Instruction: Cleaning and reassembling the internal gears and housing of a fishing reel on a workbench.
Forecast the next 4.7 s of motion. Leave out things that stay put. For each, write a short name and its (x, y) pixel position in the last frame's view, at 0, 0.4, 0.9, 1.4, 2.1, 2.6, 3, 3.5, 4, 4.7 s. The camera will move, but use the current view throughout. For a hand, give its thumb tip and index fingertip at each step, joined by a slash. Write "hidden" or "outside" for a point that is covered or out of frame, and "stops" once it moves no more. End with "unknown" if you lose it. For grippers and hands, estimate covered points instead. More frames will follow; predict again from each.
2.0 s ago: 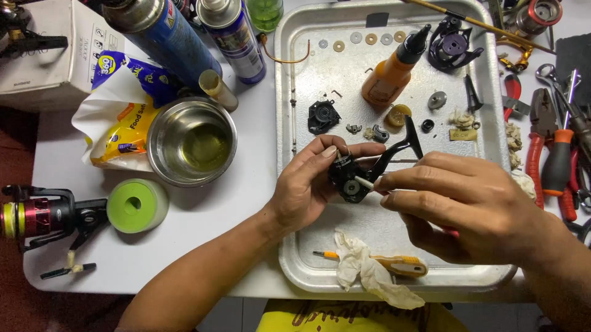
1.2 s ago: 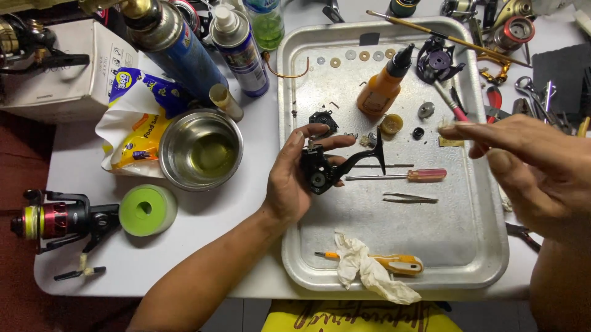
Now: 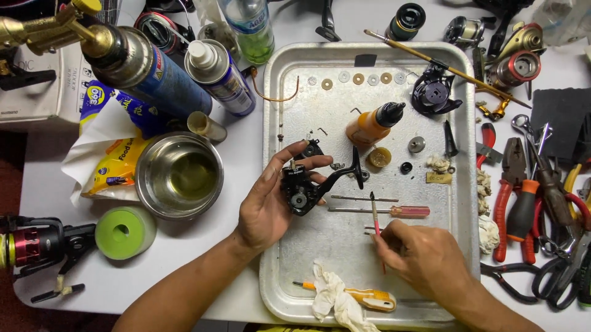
black fishing reel body: (302, 191) (299, 199) (336, 264) (409, 215) (343, 270) (313, 276) (332, 283) stops
small pink-handled brush: (377, 227) (367, 237) outside stops
crumpled white tissue: (338, 299) (338, 299) (338, 299) (357, 322) outside (331, 249) (326, 215) (347, 234) (355, 238) (357, 240)
left hand: (274, 171)/(305, 145) (283, 173)/(306, 146) (324, 248)/(349, 188) outside/(370, 326) outside (347, 251)/(348, 249) (324, 215)/(313, 207) (344, 251)/(339, 249) (345, 252)/(351, 255) (346, 256)/(350, 270)
right hand: (375, 243)/(390, 243) (370, 239)/(389, 243) (393, 225)/(378, 226) (491, 210)/(467, 206) (379, 233)/(392, 252) (346, 254)/(364, 268) (343, 271)/(361, 274) (360, 258)/(356, 244) stops

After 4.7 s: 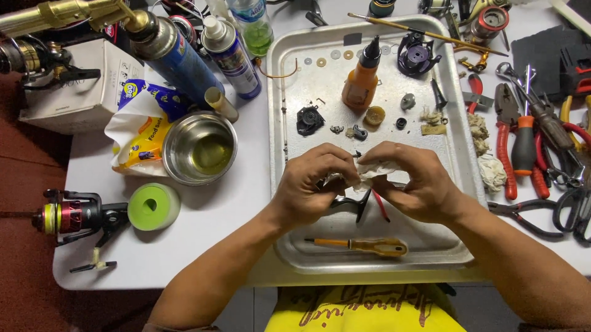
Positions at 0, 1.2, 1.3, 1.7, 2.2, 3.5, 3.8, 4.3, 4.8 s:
black fishing reel body: (340, 201) (340, 201) (340, 201) (340, 201) (309, 195) (330, 172) (322, 166) (326, 167) (334, 177)
crumpled white tissue: (364, 176) (380, 181) (376, 183) (361, 179) (330, 201) (346, 179) (345, 165) (351, 173) (359, 196)
left hand: (351, 174)/(355, 179) (351, 179)/(363, 178) (357, 184)/(369, 188) (352, 174)/(357, 162) (312, 168)/(308, 152) (324, 135)/(344, 132) (309, 126)/(335, 127) (310, 136)/(324, 130) (320, 147)/(337, 139)
right hand: (368, 176)/(360, 162) (374, 182)/(368, 168) (367, 188)/(361, 171) (360, 184)/(354, 174) (343, 212)/(339, 197) (348, 195)/(354, 180) (368, 168)/(354, 153) (355, 191)/(345, 174) (358, 189)/(356, 184)

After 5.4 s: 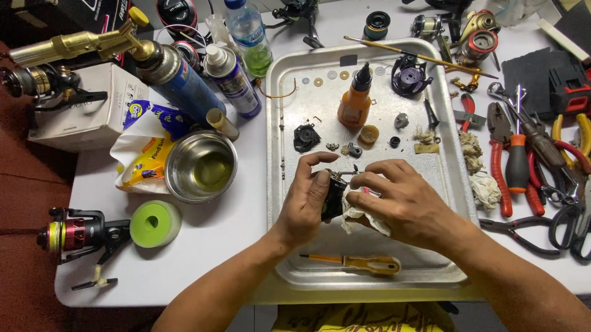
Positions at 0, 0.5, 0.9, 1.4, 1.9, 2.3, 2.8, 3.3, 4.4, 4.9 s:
black fishing reel body: (332, 197) (333, 200) (334, 202) (332, 197) (324, 191) (321, 187) (326, 190) (336, 222) (351, 161) (344, 171)
crumpled white tissue: (358, 214) (363, 214) (363, 218) (364, 213) (354, 208) (351, 199) (351, 206) (363, 187) (313, 171) (317, 177)
left hand: (317, 172)/(332, 160) (323, 183)/(338, 164) (324, 187)/(341, 167) (320, 179)/(340, 167) (308, 164)/(332, 159) (301, 157)/(329, 157) (306, 162)/(328, 157) (337, 181)/(360, 171) (329, 176)/(336, 179) (319, 168)/(313, 158)
right hand: (357, 202)/(350, 199) (354, 216)/(354, 207) (353, 219)/(358, 210) (357, 221)/(349, 199) (357, 207)/(348, 201) (357, 198)/(350, 188) (356, 204)/(347, 194) (375, 189)/(368, 176) (372, 178)/(370, 171) (365, 184)/(362, 180)

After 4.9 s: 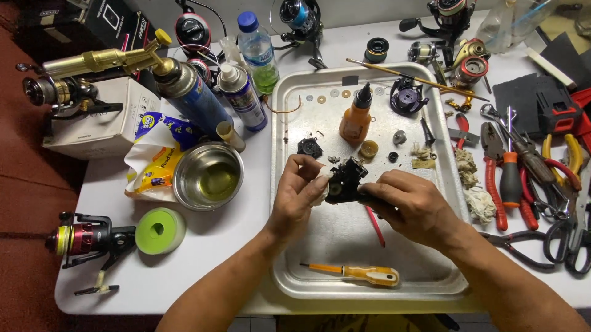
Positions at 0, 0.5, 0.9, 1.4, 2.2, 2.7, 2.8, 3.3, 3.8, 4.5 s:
black fishing reel body: (345, 183) (346, 192) (350, 175) (349, 169) (347, 174) (344, 177) (344, 178) (345, 176) (344, 181) (353, 169)
crumpled white tissue: (320, 187) (324, 184) (325, 181) (325, 176) (331, 189) (323, 179) (326, 193) (331, 187) (345, 210) (343, 192)
left hand: (322, 179)/(317, 169) (329, 181)/(332, 177) (326, 169)/(338, 168) (327, 172)/(326, 159) (333, 181)/(331, 171) (323, 174)/(325, 164) (330, 178)/(330, 169) (335, 183)/(334, 166) (352, 205)/(343, 187) (333, 185)/(334, 173)
right hand: (365, 195)/(363, 191) (367, 202)/(362, 198) (376, 190)/(368, 181) (370, 186)/(367, 176) (371, 191)/(366, 180) (370, 194)/(364, 182) (370, 195)/(364, 183) (369, 194)/(364, 181) (366, 198)/(362, 188) (372, 188)/(367, 178)

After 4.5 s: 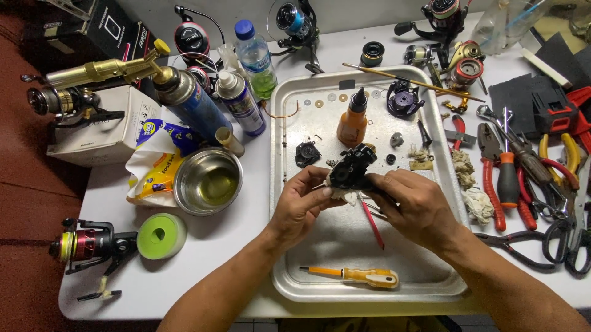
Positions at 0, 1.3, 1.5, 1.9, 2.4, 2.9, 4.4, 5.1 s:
black fishing reel body: (350, 171) (351, 170) (348, 171) (350, 171) (353, 171) (350, 178) (339, 205) (334, 216)
crumpled white tissue: (341, 194) (327, 184) (325, 179) (331, 179) (332, 180) (329, 172) (338, 186) (335, 190)
left hand: (331, 187)/(332, 175) (319, 173)/(316, 161) (317, 173)/(310, 158) (334, 182)/(327, 166) (331, 176)/(335, 169) (326, 178)/(323, 162) (333, 191)/(336, 180) (327, 186)/(332, 183)
right hand: (370, 190)/(364, 180) (375, 194)/(367, 185) (375, 192)/(367, 184) (372, 194)/(365, 184) (373, 195)/(366, 186) (367, 197)/(364, 184) (366, 216)/(361, 212) (364, 220)/(359, 217)

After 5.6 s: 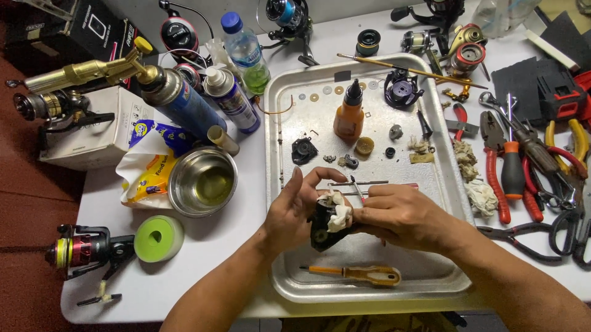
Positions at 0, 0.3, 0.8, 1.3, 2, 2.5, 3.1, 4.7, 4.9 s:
black fishing reel body: (327, 227) (326, 219) (367, 171) (340, 193) (340, 192) (331, 203) (293, 176) (301, 168) (293, 174)
crumpled white tissue: (337, 211) (338, 197) (332, 188) (328, 202) (323, 220) (341, 249) stops
left hand: (297, 170)/(343, 177) (301, 177)/(332, 173) (323, 190)/(327, 167) (344, 204)/(341, 199) (339, 205)/(339, 188) (304, 164)/(335, 173) (274, 151)/(303, 157) (285, 149)/(317, 158) (271, 149)/(312, 170)
right hand: (354, 224)/(354, 223) (355, 218)/(350, 215) (376, 194)/(371, 183) (362, 206)/(355, 194) (361, 211)/(356, 200) (361, 215)/(353, 203) (396, 170)/(393, 165) (401, 142)/(400, 138) (408, 142)/(403, 140)

